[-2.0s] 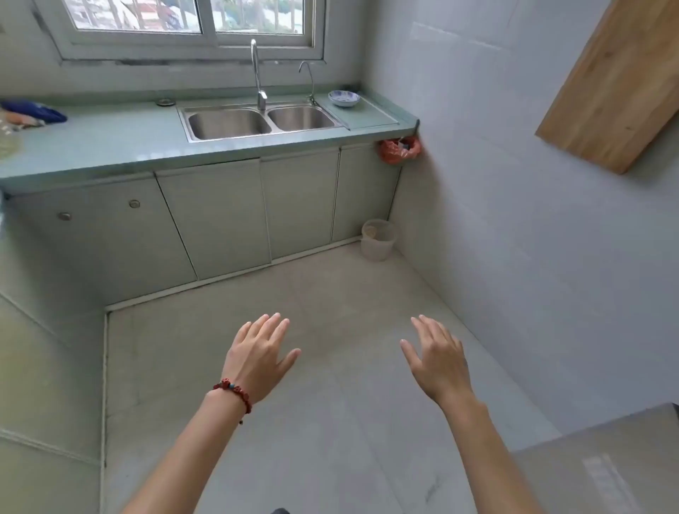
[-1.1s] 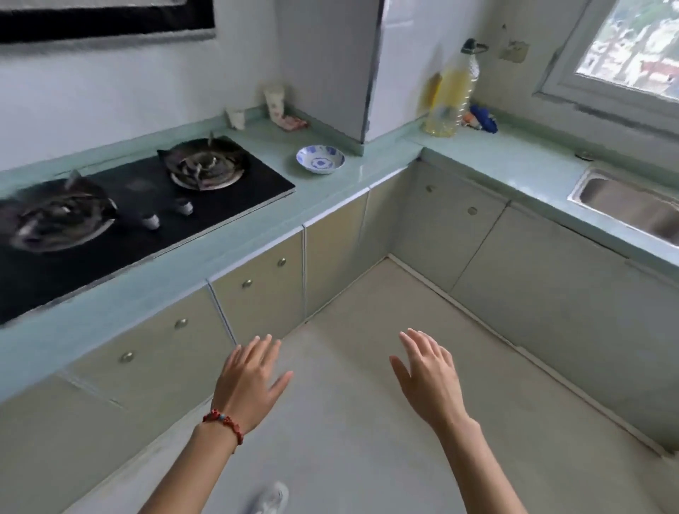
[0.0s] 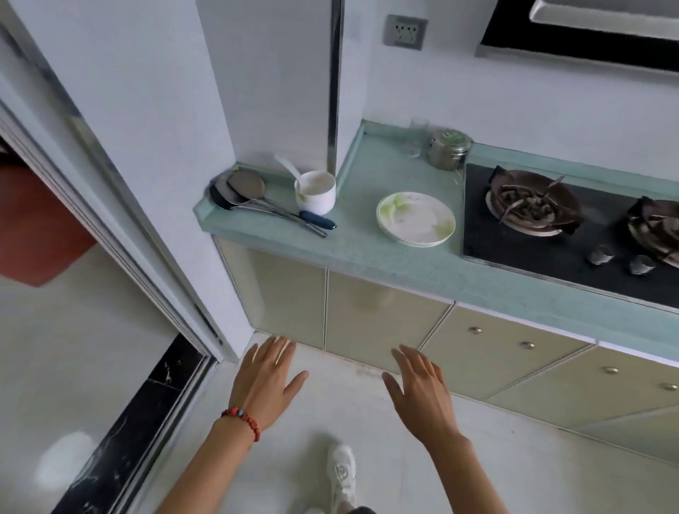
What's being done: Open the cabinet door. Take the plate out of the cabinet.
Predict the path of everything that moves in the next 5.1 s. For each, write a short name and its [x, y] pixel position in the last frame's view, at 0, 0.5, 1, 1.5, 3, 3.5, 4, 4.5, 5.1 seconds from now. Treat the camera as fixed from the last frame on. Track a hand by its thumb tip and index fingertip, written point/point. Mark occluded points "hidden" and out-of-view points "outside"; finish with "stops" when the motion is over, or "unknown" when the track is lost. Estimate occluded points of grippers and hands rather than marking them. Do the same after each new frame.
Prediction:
beige cabinet door with silver inner face: [278, 295] [278, 295] [278, 295] [290, 287] [229, 311] [214, 312] [198, 306] stops
beige cabinet door with silver inner face: [380, 321] [380, 321] [380, 321] [381, 323] [406, 367] [419, 380] [472, 432] stops
left hand: [305, 350]/[285, 364] [306, 284]/[290, 305] [308, 279]/[304, 277] [315, 265]/[317, 254] [208, 334]/[210, 328] [172, 338]/[168, 330] [247, 363]/[248, 341] [301, 356]/[302, 339] [331, 341]/[333, 330]
right hand: [386, 372]/[395, 349] [364, 311]/[371, 298] [345, 287]/[349, 282] [331, 275]/[334, 264] [366, 385]/[365, 384] [399, 419]/[409, 417] [343, 402]/[361, 391] [361, 371]/[373, 361] [372, 357]/[380, 351]

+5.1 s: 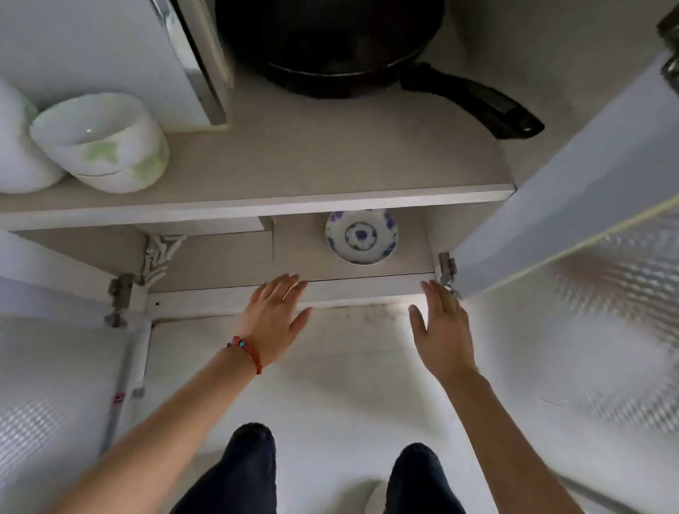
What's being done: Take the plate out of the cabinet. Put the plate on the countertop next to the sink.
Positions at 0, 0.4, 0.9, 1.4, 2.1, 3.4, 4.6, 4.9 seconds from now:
blue and white floral plate: [361, 235] [361, 235] [359, 238] [361, 248] [368, 306] hidden hidden hidden
left hand: [306, 308]/[301, 281] [322, 261]/[315, 242] [329, 234]/[332, 228] [327, 245]/[332, 233] [315, 299]/[320, 283] unknown
right hand: [414, 309]/[424, 287] [394, 262]/[401, 246] [391, 237]/[389, 234] [397, 248]/[395, 242] [418, 309]/[415, 295] unknown

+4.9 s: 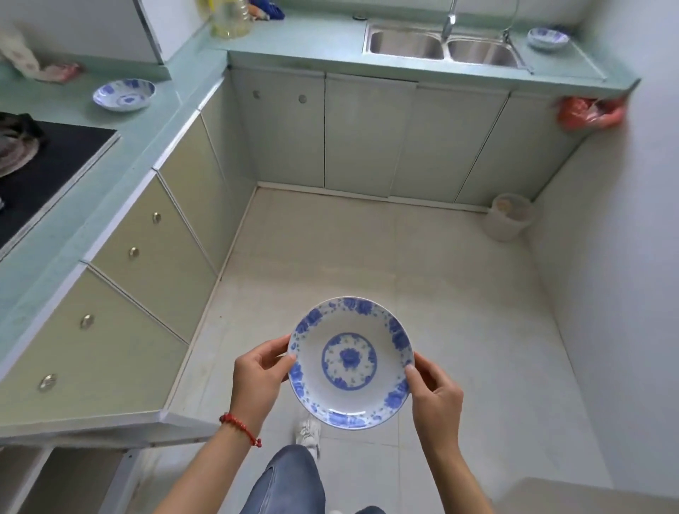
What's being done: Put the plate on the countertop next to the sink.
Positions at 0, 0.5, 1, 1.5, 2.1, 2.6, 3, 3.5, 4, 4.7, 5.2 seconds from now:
blue and white floral plate: [350, 362] [357, 227] [377, 148] [380, 101] [350, 61] [325, 41] [311, 37] [310, 36] [311, 38] [313, 29] [313, 24]
left hand: [291, 356]/[292, 337] [313, 221]/[316, 207] [342, 146]/[344, 133] [351, 101]/[352, 92] [326, 63]/[325, 57] [304, 45]/[301, 38] [290, 35]/[288, 33] [290, 35]/[289, 34] [292, 38]/[291, 37] [296, 29]/[294, 27] [293, 25]/[290, 25]
right hand: [408, 365]/[405, 351] [401, 233]/[401, 223] [411, 152]/[411, 142] [408, 102]/[408, 94] [374, 60]/[372, 54] [345, 38]/[342, 35] [332, 38]/[331, 36] [329, 36]/[329, 34] [330, 37]/[330, 36] [331, 27]/[333, 29] [330, 25]/[334, 26]

